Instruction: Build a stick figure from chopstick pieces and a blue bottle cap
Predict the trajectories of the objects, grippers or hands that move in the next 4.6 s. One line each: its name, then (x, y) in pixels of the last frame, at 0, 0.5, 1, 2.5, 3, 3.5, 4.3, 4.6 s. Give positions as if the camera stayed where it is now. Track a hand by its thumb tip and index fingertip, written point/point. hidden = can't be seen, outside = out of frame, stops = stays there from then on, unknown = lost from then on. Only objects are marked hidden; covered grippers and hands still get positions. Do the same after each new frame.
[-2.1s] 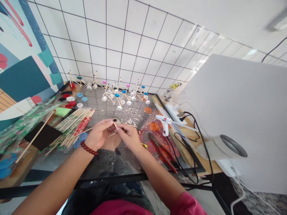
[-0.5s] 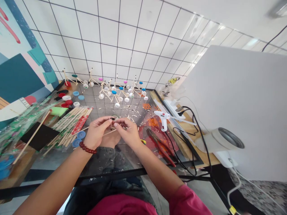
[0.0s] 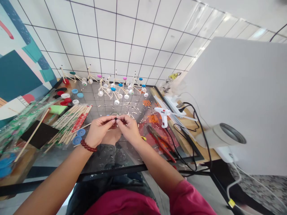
right hand: (116, 120)/(115, 121) (115, 121)/(116, 120) (111, 123)/(112, 124) (114, 123)/(112, 126) (114, 124)/(114, 129) (111, 125)/(112, 129) (111, 121)/(113, 127) (112, 120)/(113, 126)

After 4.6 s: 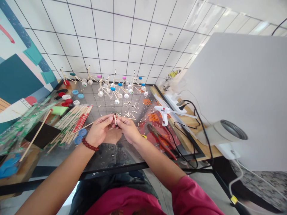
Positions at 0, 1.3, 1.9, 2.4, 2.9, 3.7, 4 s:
white hot glue gun: (163, 112) hidden (133, 122) stops

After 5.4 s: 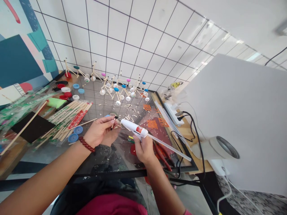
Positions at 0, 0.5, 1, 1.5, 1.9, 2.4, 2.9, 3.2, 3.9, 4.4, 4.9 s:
white hot glue gun: (135, 129) (135, 129) (135, 128) (135, 128) (134, 128) (134, 129) (141, 131) (152, 121) (165, 120) (168, 122) (168, 122)
right hand: (135, 136)/(133, 128) (134, 135)/(133, 128) (135, 135)/(132, 127) (134, 135)/(132, 127) (134, 135)/(131, 127) (133, 136)/(130, 127) (136, 139)/(136, 131) (147, 127)/(146, 123) (163, 127)/(164, 123) (122, 128)/(121, 126) (117, 126)/(117, 128)

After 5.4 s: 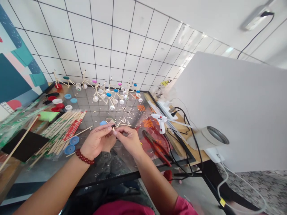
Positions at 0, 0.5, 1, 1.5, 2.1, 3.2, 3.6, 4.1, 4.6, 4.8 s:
tiny plain chopstick piece: hidden hidden hidden hidden hidden hidden (134, 113) (130, 119) (123, 129) (120, 131)
left hand: (114, 128)/(112, 125) (113, 127)/(112, 125) (113, 127)/(111, 125) (113, 127)/(111, 125) (116, 129)/(113, 125) (117, 128)/(113, 127) (114, 126)/(113, 127) (117, 127)/(115, 131) (117, 128)/(113, 132) (117, 128)/(113, 132)
right hand: (113, 132)/(113, 134) (113, 132)/(113, 136) (113, 132)/(113, 137) (112, 131)/(112, 137) (113, 132)/(113, 137) (110, 131)/(116, 132) (135, 118)/(131, 116) (132, 121)/(129, 121) (125, 129)/(122, 131) (123, 130)/(119, 133)

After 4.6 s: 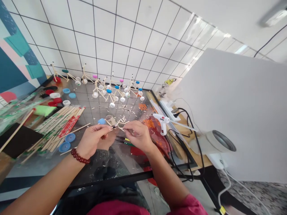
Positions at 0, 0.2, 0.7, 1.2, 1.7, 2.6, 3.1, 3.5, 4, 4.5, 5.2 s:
tiny plain chopstick piece: (122, 128) (119, 130) (117, 132) (118, 131) (118, 131) (117, 132) (123, 123) (134, 112) hidden hidden hidden
left hand: (116, 127)/(111, 131) (116, 128)/(111, 131) (116, 130)/(111, 135) (117, 131)/(111, 136) (117, 132)/(113, 135) (117, 132)/(112, 136) (119, 132)/(114, 135) (116, 127)/(111, 128) (111, 126)/(108, 125) (109, 123)/(103, 124) (104, 117)/(99, 123)
right hand: (124, 129)/(121, 130) (122, 129)/(118, 132) (120, 130)/(118, 133) (120, 130)/(118, 133) (120, 129)/(119, 133) (120, 130)/(119, 134) (126, 124)/(124, 125) (134, 120)/(131, 115) (103, 131)/(103, 134) (109, 132)/(111, 136) (110, 132)/(109, 137)

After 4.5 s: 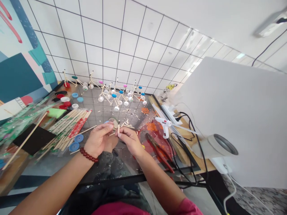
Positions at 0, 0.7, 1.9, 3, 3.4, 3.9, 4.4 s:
short chopstick piece with black ends: (119, 128) (118, 129) (116, 129) (114, 130) (117, 127) (132, 119) (118, 128)
left hand: (115, 125)/(109, 126) (110, 119)/(106, 125) (113, 128)/(114, 124) (115, 124)/(114, 125) (112, 124)/(108, 124) (112, 122)/(107, 123) (120, 129)/(117, 125)
right hand: (116, 134)/(117, 138) (116, 133)/(115, 139) (116, 135)/(115, 139) (115, 135)/(115, 139) (117, 132)/(117, 137) (130, 123)/(128, 127) (117, 131)/(118, 136)

